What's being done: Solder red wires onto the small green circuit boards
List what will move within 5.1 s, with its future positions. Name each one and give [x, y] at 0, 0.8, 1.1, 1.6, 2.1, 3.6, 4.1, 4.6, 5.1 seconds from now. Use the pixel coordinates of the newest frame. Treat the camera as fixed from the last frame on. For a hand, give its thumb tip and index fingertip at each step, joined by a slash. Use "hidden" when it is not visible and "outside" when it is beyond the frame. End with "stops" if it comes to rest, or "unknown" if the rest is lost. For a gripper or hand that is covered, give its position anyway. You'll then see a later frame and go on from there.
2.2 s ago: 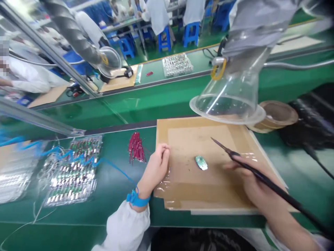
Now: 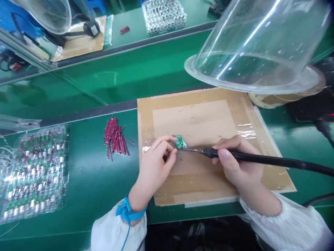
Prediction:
black soldering iron: [222, 153] [222, 156] [221, 155] [222, 156] [222, 156] [184, 145] stops
small green circuit board: [180, 142] [180, 143] [180, 143] [180, 143] [180, 143] [171, 150] stops
short red wire: hidden hidden hidden hidden hidden [159, 144] [161, 139] stops
left hand: [173, 150]/[172, 157] [173, 151]/[172, 156] [173, 151]/[172, 157] [172, 150]/[171, 157] [173, 151]/[171, 157] [66, 150]/[68, 148] [29, 166]/[33, 167] [26, 155]/[30, 150] [93, 126]/[90, 130]
right hand: [217, 150]/[217, 150] [216, 155]/[216, 152] [214, 154]/[215, 152] [215, 154]/[217, 153] [214, 153]/[215, 152] [179, 153]/[173, 148] [177, 155]/[171, 150] [178, 155]/[170, 150] [177, 155]/[171, 146]

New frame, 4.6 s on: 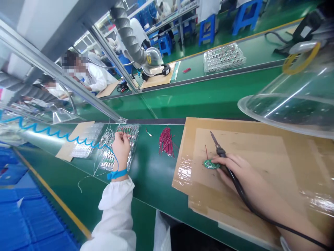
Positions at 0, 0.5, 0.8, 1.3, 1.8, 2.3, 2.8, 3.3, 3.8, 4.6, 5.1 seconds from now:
black soldering iron: [227, 164] [226, 162] [226, 162] [231, 161] [261, 173] [240, 170] [239, 176] [239, 177] [238, 177] [276, 177] [278, 181]
small green circuit board: [211, 165] [210, 164] [210, 164] [210, 165] [216, 163] stops
small metal component with leads: [149, 134] hidden hidden hidden hidden hidden hidden hidden hidden [205, 161] [206, 163]
left hand: [125, 136]/[126, 134] [153, 129]/[151, 132] [133, 139]/[132, 139] [154, 145]/[157, 147] [209, 157]/[205, 159] [216, 169]/[217, 169] [219, 179]/[218, 180] [220, 180]/[218, 182] [219, 182]/[217, 184] [214, 161]/[212, 163] [213, 163]/[214, 164]
right hand: [219, 171]/[212, 164] [218, 171]/[213, 162] [217, 172]/[213, 162] [219, 170]/[215, 161] [244, 176]/[241, 169] [222, 175]/[223, 169] [226, 181]/[224, 179] [226, 183]/[225, 181] [227, 185]/[224, 181] [261, 175]/[265, 163] [264, 174]/[264, 177]

